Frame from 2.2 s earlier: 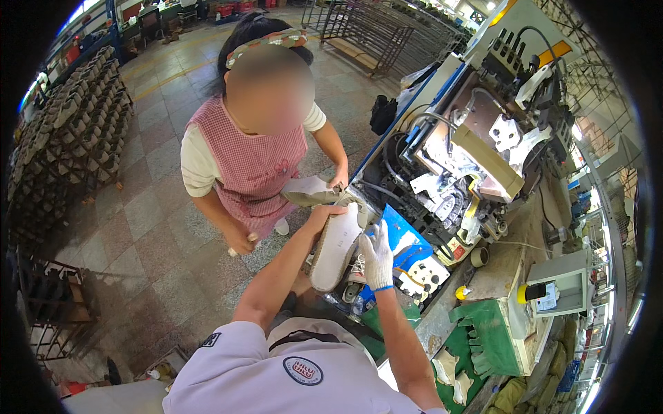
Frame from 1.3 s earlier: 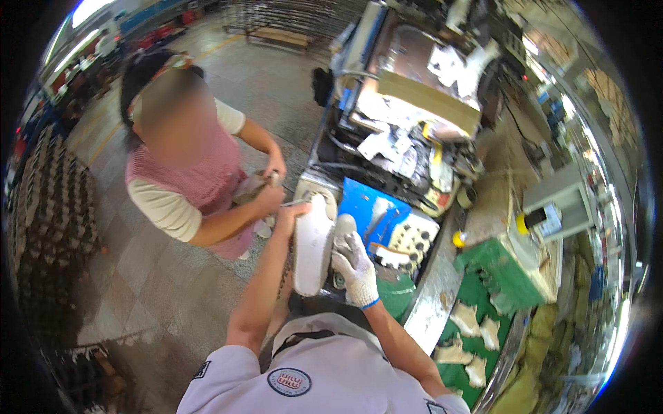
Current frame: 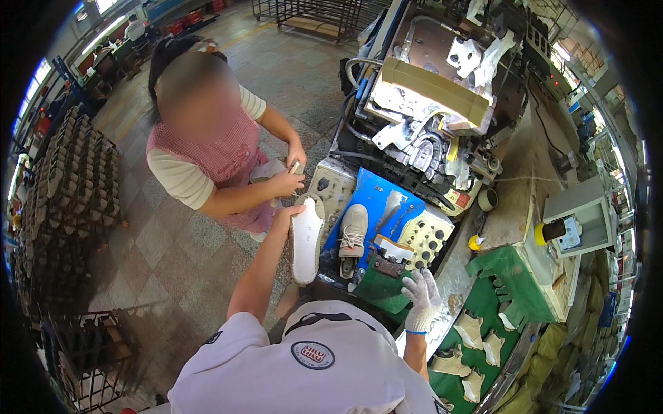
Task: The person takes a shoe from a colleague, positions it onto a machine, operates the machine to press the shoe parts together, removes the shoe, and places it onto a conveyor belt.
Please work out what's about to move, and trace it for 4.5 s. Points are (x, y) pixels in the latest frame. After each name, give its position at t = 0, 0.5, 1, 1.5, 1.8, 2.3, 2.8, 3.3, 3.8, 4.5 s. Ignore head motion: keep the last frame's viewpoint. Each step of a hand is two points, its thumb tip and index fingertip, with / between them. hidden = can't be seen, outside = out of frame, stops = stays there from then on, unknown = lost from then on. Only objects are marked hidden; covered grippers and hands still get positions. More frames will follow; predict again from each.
beige shoe with white insole: (307, 239) (312, 236) (287, 217) (252, 181) (253, 188) hidden hidden hidden hidden hidden
beige laced shoe on a last: (451, 363) (451, 363) (451, 363) (451, 363) (451, 363) (451, 363) (440, 369) (487, 341) (483, 267) (444, 209)
left hand: (299, 208)/(303, 208) (307, 203)/(308, 196) (282, 180)/(283, 179) (251, 133)/(241, 137) (255, 148)/(242, 150) (331, 161)/(318, 145) (383, 225)/(363, 217) (427, 256)/(422, 251) (464, 236)/(446, 239) (415, 184)/(414, 185)
right hand: (424, 281)/(426, 272) (423, 280)/(426, 270) (423, 278)/(426, 269) (420, 278)/(423, 269) (418, 289)/(420, 282) (447, 322)/(447, 318) (442, 368)/(435, 371) (477, 350)/(480, 352) (461, 290)/(484, 272) (446, 221)/(439, 213)

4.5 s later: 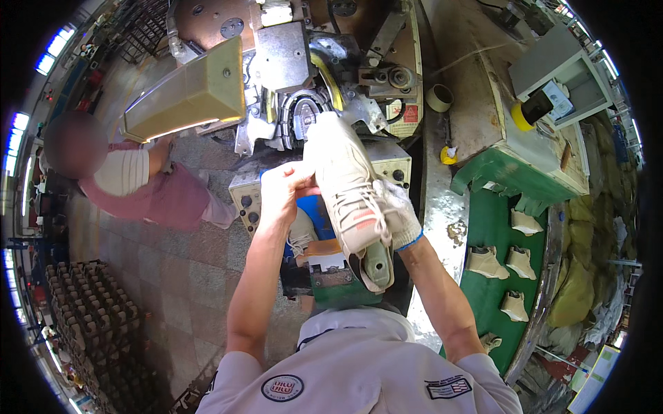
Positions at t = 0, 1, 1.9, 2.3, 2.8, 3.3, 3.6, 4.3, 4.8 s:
beige laced shoe on a last: (300, 232) hidden hidden (303, 231) (301, 243) (274, 295) (406, 270) (468, 316) (471, 338)
beige laced shoe on a last: (349, 197) (312, 167) (315, 173) (311, 177) stops
beige laced shoe on a last: (486, 263) (486, 263) (486, 263) (486, 263) (486, 263) (486, 263) (486, 263) (486, 263) (464, 274)
left hand: (309, 169)/(311, 167) (294, 171)/(306, 168) (289, 173)/(304, 180) (320, 253)/(306, 254) (307, 263)/(300, 254) (252, 325)/(258, 294) (352, 265)/(352, 245) (480, 277)/(470, 269) (441, 275)/(435, 275)
right hand: (373, 191)/(363, 180) (336, 156)/(330, 153) (348, 156)/(342, 152) (429, 230)/(426, 217) (422, 228)/(412, 211) (359, 262)/(336, 227) (438, 233)/(404, 216) (487, 300)/(479, 288) (475, 271)/(474, 273)

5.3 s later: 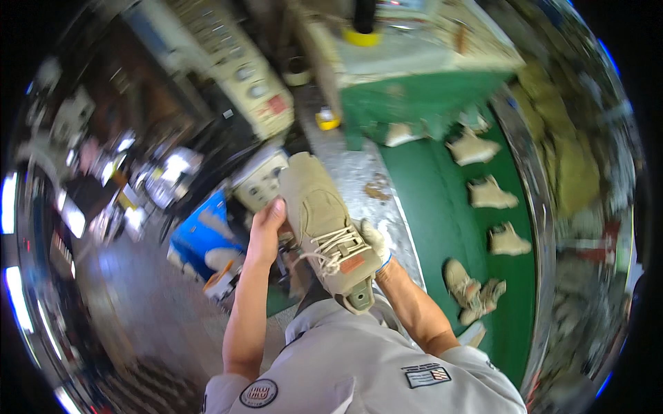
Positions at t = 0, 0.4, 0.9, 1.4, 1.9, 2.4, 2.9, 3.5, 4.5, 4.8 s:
beige laced shoe on a last: (224, 260) (224, 260) hidden hidden hidden (249, 257) (210, 301) (325, 240) (391, 228) (391, 228)
beige laced shoe on a last: (326, 230) (199, 246) (162, 225) (164, 224) (169, 221) (171, 235) stops
beige laced shoe on a last: (509, 241) (509, 241) (509, 241) (509, 241) (509, 241) (509, 241) (509, 241) (509, 241) (507, 256) (498, 241)
left hand: (279, 202)/(289, 196) (185, 236)/(188, 230) (160, 224)/(160, 219) (181, 228)/(189, 219) (176, 228)/(196, 216) (269, 271)/(268, 272) (218, 322)/(211, 309) (195, 281)/(205, 281) (364, 271)/(360, 272) (379, 261)/(378, 259)
right hand: (364, 222)/(331, 217) (223, 218)/(221, 212) (183, 197)/(185, 193) (190, 198)/(187, 201) (200, 194)/(202, 198) (310, 209)/(304, 203) (274, 238)/(277, 225) (328, 222)/(334, 205) (502, 251)/(498, 255) (481, 247)/(483, 245)

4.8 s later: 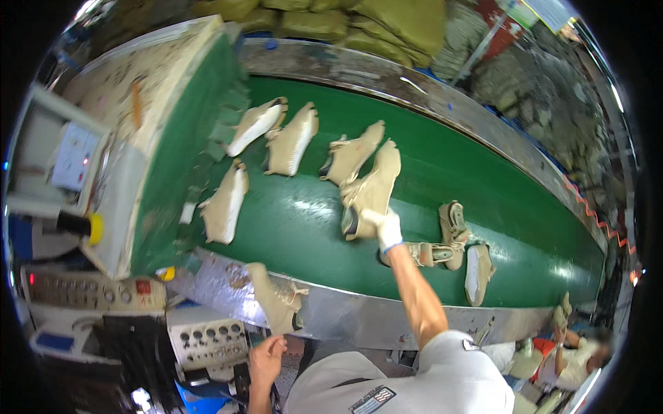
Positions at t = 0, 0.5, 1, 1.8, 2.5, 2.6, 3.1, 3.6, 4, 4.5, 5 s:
beige laced shoe on a last: outside outside outside hidden hidden hidden (242, 397) (244, 406) outside (240, 398) (372, 261)
beige laced shoe on a last: (371, 193) (173, 383) outside outside stops
left hand: (281, 342)/(281, 339) (166, 401)/(162, 383) outside outside/(185, 413) outside/(187, 413) outside/(185, 412) (253, 401)/(254, 402) (253, 412)/(250, 409) outside (195, 387)/(199, 377) (269, 318)/(271, 312)
right hand: (364, 213)/(370, 201) (230, 387)/(197, 351) (181, 413)/(184, 407) (165, 405)/(168, 406) (167, 403)/(174, 406) (166, 402)/(175, 405) (188, 379)/(186, 376) (191, 390)/(190, 383) outside (208, 399)/(197, 378) (337, 230)/(346, 229)

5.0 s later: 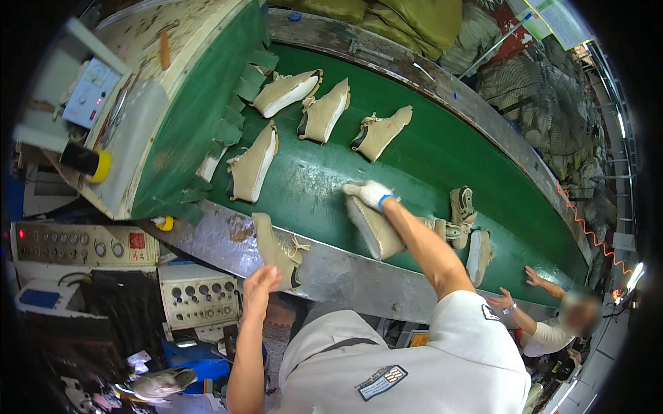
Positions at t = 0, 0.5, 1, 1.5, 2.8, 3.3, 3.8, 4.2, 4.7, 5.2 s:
beige laced shoe on a last: (161, 384) (161, 384) (161, 384) (161, 384) hidden (225, 368) (226, 381) outside (260, 305) (402, 203)
beige laced shoe on a last: (381, 134) (379, 133) (204, 331) (169, 400) (159, 399) (165, 404) (165, 404) (165, 404) (165, 404) (176, 397)
left hand: (273, 269)/(273, 266) (270, 299)/(277, 300) (186, 336)/(188, 319) (172, 397)/(169, 391) (170, 387)/(170, 376) (237, 366)/(233, 370) (233, 378)/(228, 376) outside outside (190, 405)/(182, 406)
right hand: (345, 189)/(352, 191) (375, 132)/(379, 130) (221, 300)/(212, 306) (166, 373)/(165, 364) (156, 371)/(159, 371) (187, 338)/(180, 326) (180, 360)/(179, 349) outside (234, 272)/(233, 253) (366, 176)/(384, 167)

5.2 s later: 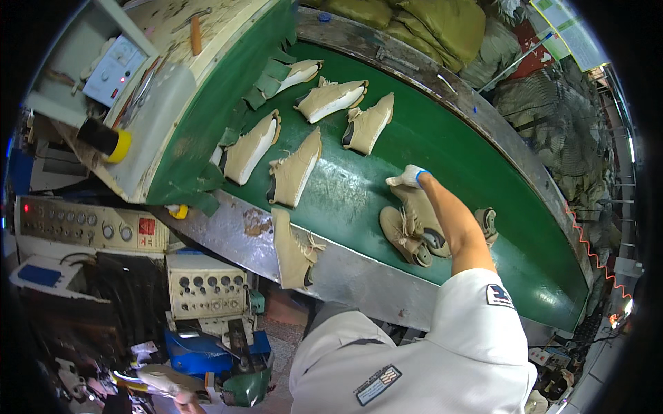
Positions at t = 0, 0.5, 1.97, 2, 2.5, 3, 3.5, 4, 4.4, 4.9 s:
beige laced shoe on a last: (420, 212) (458, 198) stops
beige laced shoe on a last: (171, 382) (214, 362) (214, 362) (214, 362) (214, 362) (214, 362) (230, 362) (216, 407) (307, 265) (423, 241)
beige laced shoe on a last: (368, 125) (370, 132) (154, 382) (154, 381) (158, 380) (161, 385) (161, 385) (161, 385) (161, 385) (160, 379)
beige laced shoe on a last: (294, 171) (294, 171) (294, 171) (294, 171) (294, 171) (294, 171) (294, 171) (294, 171) (294, 171) (320, 179)
left hand: (184, 392)/(176, 392) (210, 397)/(207, 396) (162, 379)/(160, 368) (163, 378)/(162, 365) (166, 372)/(168, 359) (210, 370)/(211, 370) (241, 365)/(235, 365) outside/(210, 406) (173, 387)/(160, 388) (178, 391)/(162, 391)
right hand: (389, 182)/(405, 175) (366, 132)/(367, 131) (153, 354)/(152, 353) (153, 354)/(153, 353) (156, 349)/(159, 352) (174, 323)/(170, 323) (192, 324)/(193, 315) (183, 397)/(183, 394) (273, 255)/(280, 242) (314, 176)/(324, 173)

